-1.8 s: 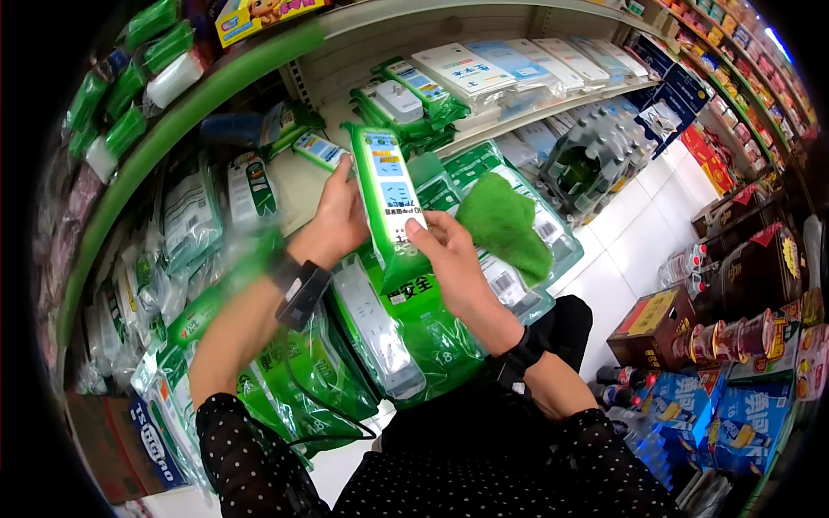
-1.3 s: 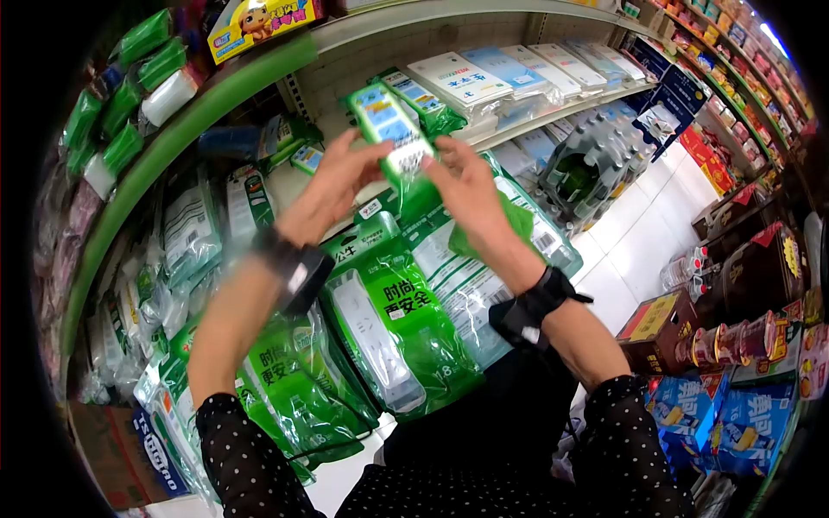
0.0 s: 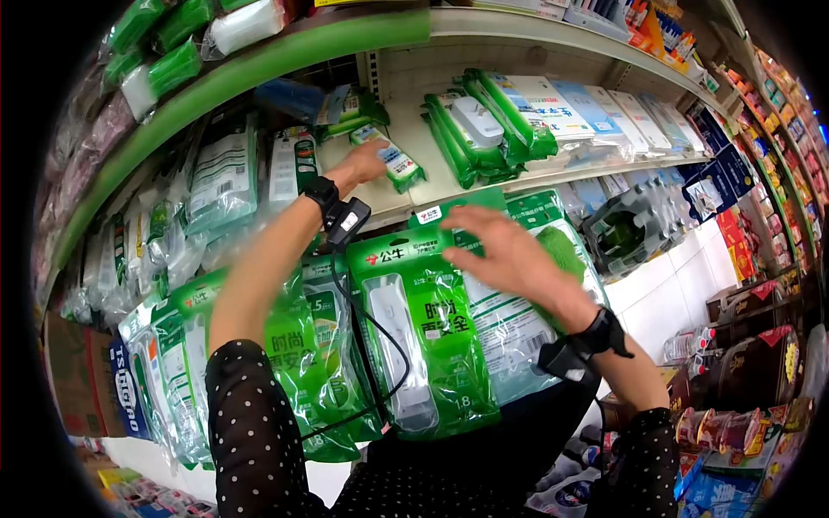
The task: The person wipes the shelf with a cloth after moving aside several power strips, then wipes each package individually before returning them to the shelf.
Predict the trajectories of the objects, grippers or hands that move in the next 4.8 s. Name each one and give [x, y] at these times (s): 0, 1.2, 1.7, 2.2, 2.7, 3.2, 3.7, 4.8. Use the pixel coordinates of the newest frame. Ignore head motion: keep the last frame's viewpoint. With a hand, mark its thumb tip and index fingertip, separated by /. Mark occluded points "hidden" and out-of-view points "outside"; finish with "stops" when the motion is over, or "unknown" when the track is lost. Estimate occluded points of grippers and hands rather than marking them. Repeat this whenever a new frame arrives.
small green socket pack with blue label: [390, 158] [385, 281] [390, 194] [413, 156] [431, 154] stops
white power strip in clear and dark green bag: [293, 166] [293, 166] [293, 166] [293, 166] [293, 166] [293, 166] [294, 155] [321, 191]
left hand: [380, 168]/[387, 145] [367, 265]/[396, 257] [363, 186]/[396, 175] [407, 153]/[422, 143] [417, 155]/[432, 142] [356, 153]/[357, 122] [322, 186]/[297, 144] [330, 205]/[320, 167]
right hand: [452, 257]/[448, 221] [443, 292]/[439, 263] [445, 296]/[446, 262] [441, 303]/[441, 262] stops

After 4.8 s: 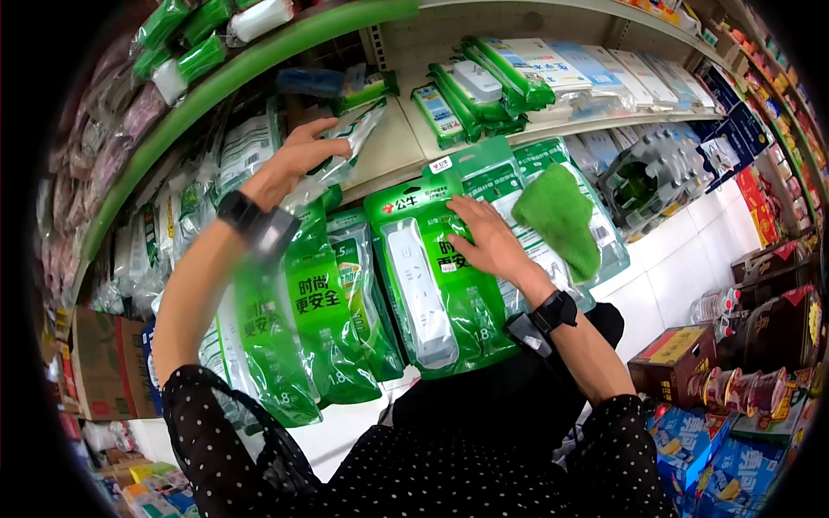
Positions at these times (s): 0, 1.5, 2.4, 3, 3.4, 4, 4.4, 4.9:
white power strip in clear and dark green bag: [339, 149] [460, 262] stops
dark blue plastic package: [315, 82] [315, 82] [310, 76] [258, 95] hidden hidden hidden hidden
left hand: [347, 154]/[336, 128] [324, 92]/[324, 98] [312, 101]/[306, 76] [263, 103]/[258, 87] [197, 157]/[193, 144] [320, 83]/[315, 83] [358, 90]/[352, 90] [365, 105]/[366, 95]
right hand: [454, 237]/[454, 203] [459, 226]/[469, 189] stops

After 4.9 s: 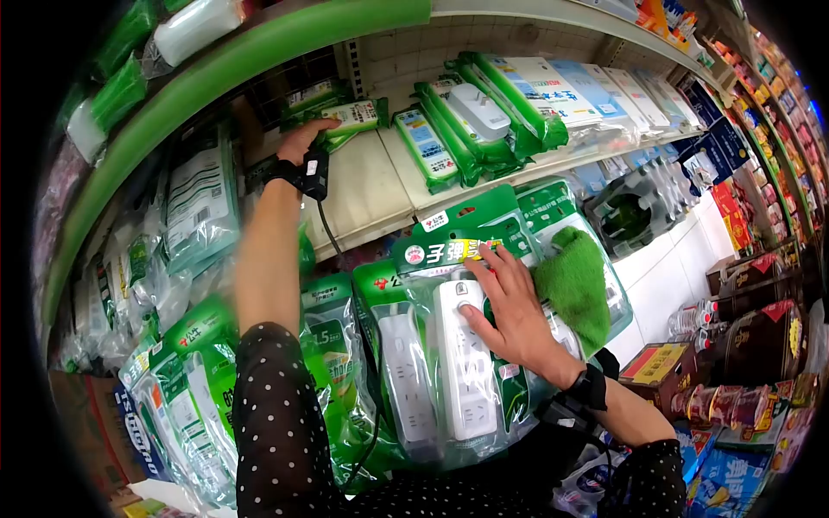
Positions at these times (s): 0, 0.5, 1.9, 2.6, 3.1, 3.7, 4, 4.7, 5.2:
small green socket pack with white label: [347, 119] [369, 128] [614, 393] [579, 403] [560, 392] [525, 387] [517, 383] [532, 381] [404, 331]
small green socket pack with white label: [352, 129] [387, 145] [637, 334] [607, 343] [602, 347] [554, 360] [547, 357] [562, 360] [542, 375]
left hand: [338, 136]/[339, 121] [338, 122]/[335, 118] [579, 426]/[586, 357] [550, 426]/[554, 360] [537, 398]/[530, 313] [522, 374]/[511, 304] [517, 359]/[504, 299] [523, 376]/[518, 298] [437, 316]/[479, 281]
right hand: [466, 310]/[475, 264] [470, 314]/[482, 268] [598, 419]/[611, 367] [554, 435]/[575, 380] [572, 425]/[579, 374] [555, 419]/[549, 373] [543, 416]/[541, 375] [549, 416]/[564, 366] [549, 400]/[546, 368]

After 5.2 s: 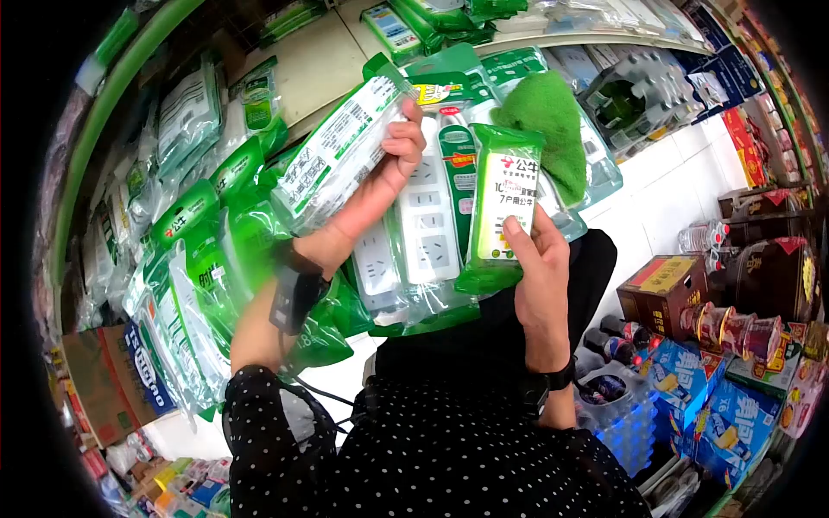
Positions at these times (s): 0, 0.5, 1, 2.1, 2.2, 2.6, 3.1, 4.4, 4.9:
small green socket pack with white label: [342, 149] [350, 151] [426, 162] stops
small green socket pack with white label: [505, 207] [504, 202] [502, 164] stops
pair of small green socket packs: [291, 19] [291, 19] [291, 19] [291, 19] [291, 19] [291, 19] [296, 16] [338, 245] [341, 242]
green cleaning cloth: [548, 126] [548, 126] [548, 126] [548, 126] [548, 126] [548, 126] [548, 126] [535, 111] [590, 87]
left hand: [366, 122]/[417, 99] [358, 115]/[404, 104] [400, 110]/[389, 86] [280, 39]/[279, 34] [271, 35]/[270, 36] [253, 19]/[230, 18] [274, 14]/[264, 14] [301, 198]/[318, 130] [486, 127]/[500, 41]
right hand: [505, 221]/[504, 192] [506, 222]/[516, 183] [516, 175]/[531, 141] [423, 198]/[415, 120] [422, 196]/[413, 120] [421, 188]/[411, 117] [419, 188]/[409, 118] [516, 138]/[532, 87] [631, 80]/[622, 64]

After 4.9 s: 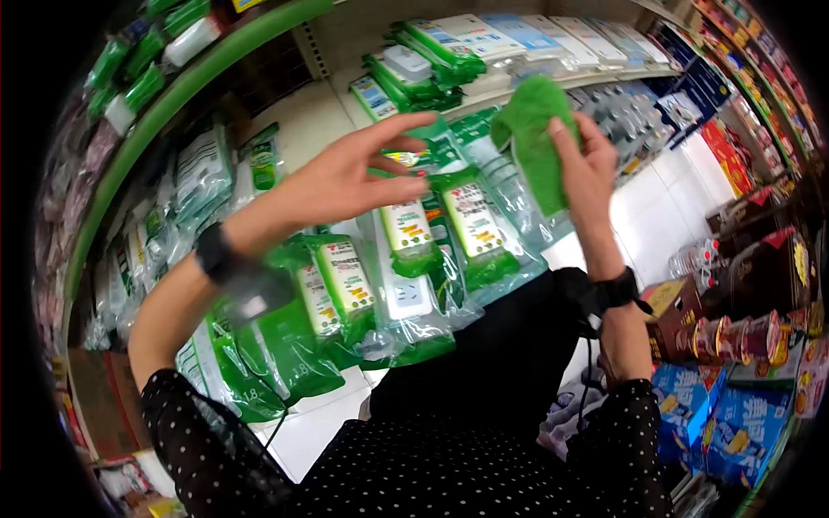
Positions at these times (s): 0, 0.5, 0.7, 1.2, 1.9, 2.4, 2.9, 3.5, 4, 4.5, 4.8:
green cleaning cloth: [538, 136] [306, 68] [324, 151] [326, 145] [328, 114] [324, 93] [321, 125] [312, 98] [325, 96] [317, 100] [316, 98]
left hand: [422, 188]/[434, 119] [306, 58]/[302, 54] [331, 130]/[324, 110] [341, 147]/[330, 115] [341, 109]/[338, 90] [334, 89]/[336, 79] [326, 125]/[337, 104] [323, 93]/[327, 80] [339, 106]/[337, 80] [329, 98]/[327, 89] [333, 92]/[323, 83]
right hand: [553, 125]/[548, 112] [417, 175]/[416, 141] [423, 172]/[421, 148] [357, 43]/[341, 58] [354, 134]/[352, 126] [358, 136]/[352, 126] [354, 139]/[352, 125] stops

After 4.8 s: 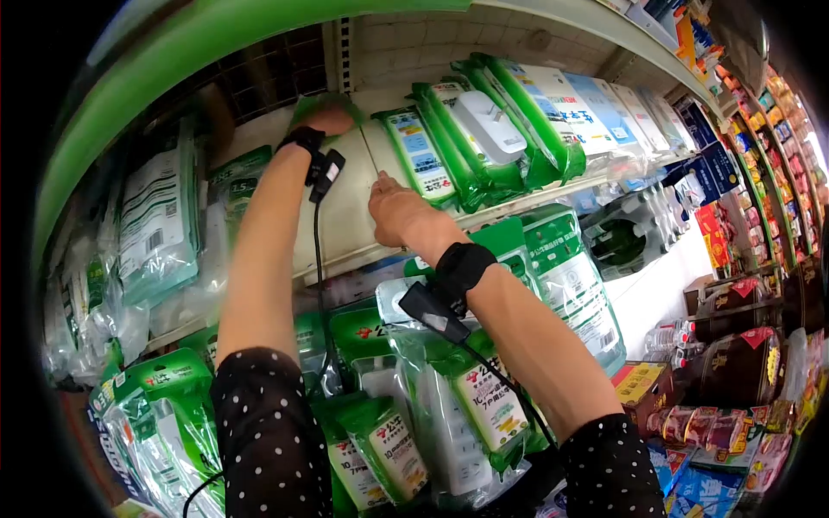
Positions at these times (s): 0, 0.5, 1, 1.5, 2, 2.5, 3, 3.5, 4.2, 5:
green cleaning cloth: [326, 114] [299, 113] [301, 116] [279, 117] [269, 128] [271, 134] [262, 122] [294, 118] [341, 171] [347, 119]
left hand: [354, 117]/[342, 99] [319, 111]/[317, 106] [318, 114]/[323, 100] [299, 117]/[293, 118] [291, 130]/[282, 128] [293, 138]/[278, 124] [276, 127]/[262, 123] [302, 121]/[295, 100] [331, 192]/[363, 162] [332, 124]/[347, 116]

